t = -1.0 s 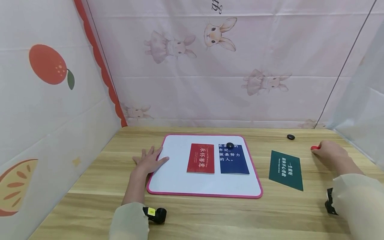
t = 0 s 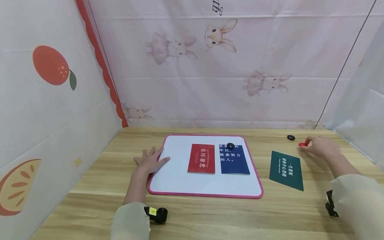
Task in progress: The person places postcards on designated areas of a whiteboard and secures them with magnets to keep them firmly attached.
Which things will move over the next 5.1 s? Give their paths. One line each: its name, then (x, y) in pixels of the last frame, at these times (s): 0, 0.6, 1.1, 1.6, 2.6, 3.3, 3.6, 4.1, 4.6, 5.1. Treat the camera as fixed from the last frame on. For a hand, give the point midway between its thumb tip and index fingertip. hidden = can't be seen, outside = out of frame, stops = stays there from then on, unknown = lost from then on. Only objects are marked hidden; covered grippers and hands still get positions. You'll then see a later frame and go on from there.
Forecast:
red round magnet: (302, 145) (295, 144) (289, 143) (283, 141) (271, 141) (263, 141) (260, 141) (256, 140) (252, 140) (248, 140)
right hand: (299, 148) (292, 147) (286, 145) (281, 142) (269, 143) (261, 143) (258, 143) (253, 143) (250, 143) (246, 142)

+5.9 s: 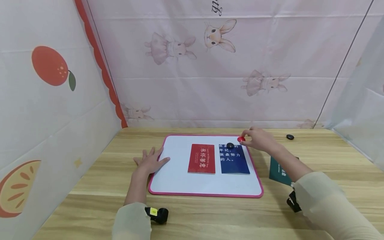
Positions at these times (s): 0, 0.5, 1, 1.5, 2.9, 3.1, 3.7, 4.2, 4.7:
red round magnet: (241, 139) (235, 139) (229, 139) (222, 141) (205, 142) (205, 143) (204, 144) stops
right hand: (239, 142) (234, 142) (227, 141) (220, 142) (203, 143) (203, 143) (201, 144) stops

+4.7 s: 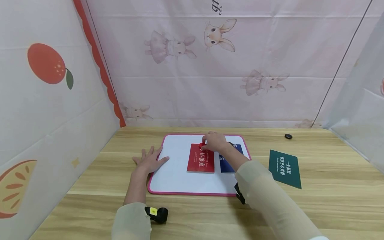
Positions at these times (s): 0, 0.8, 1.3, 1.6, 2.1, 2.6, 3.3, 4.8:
right hand: (200, 146) (200, 146) (200, 146) (200, 146) (204, 140) (223, 130) (260, 133) (289, 165)

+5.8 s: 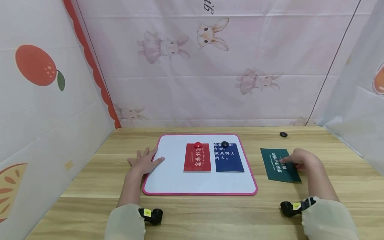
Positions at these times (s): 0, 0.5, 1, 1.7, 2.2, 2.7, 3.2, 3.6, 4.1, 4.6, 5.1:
dark green postcard: (280, 165) (276, 161) (273, 158) (270, 156) (266, 156) (263, 155) (257, 151) (251, 149) (242, 145) (233, 145) (226, 145)
right hand: (284, 161) (280, 154) (277, 151) (276, 148) (270, 148) (268, 146) (261, 144) (256, 142) (248, 139) (240, 139) (232, 138)

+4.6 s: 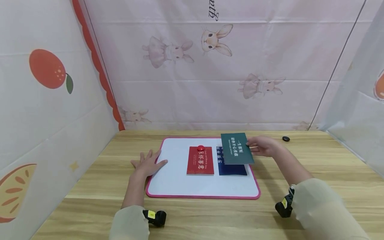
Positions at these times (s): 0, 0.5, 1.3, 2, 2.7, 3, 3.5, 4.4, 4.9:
dark green postcard: (236, 149) (229, 148) (216, 148) (205, 151) (197, 152) (195, 152) (187, 154) (180, 157) (177, 159)
right hand: (243, 142) (235, 141) (222, 141) (211, 142) (205, 144) (202, 144) (195, 145) (188, 147) (185, 150)

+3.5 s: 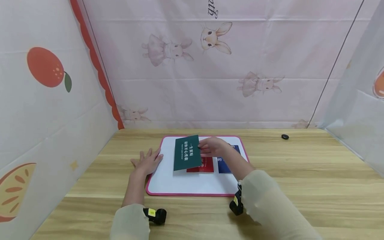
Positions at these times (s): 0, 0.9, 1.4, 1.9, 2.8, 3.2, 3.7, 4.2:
dark green postcard: (187, 153) (180, 155) (177, 157) (173, 158) stops
right hand: (195, 144) (187, 146) (185, 149) (182, 151) (182, 150) (183, 151) (183, 151) (190, 145)

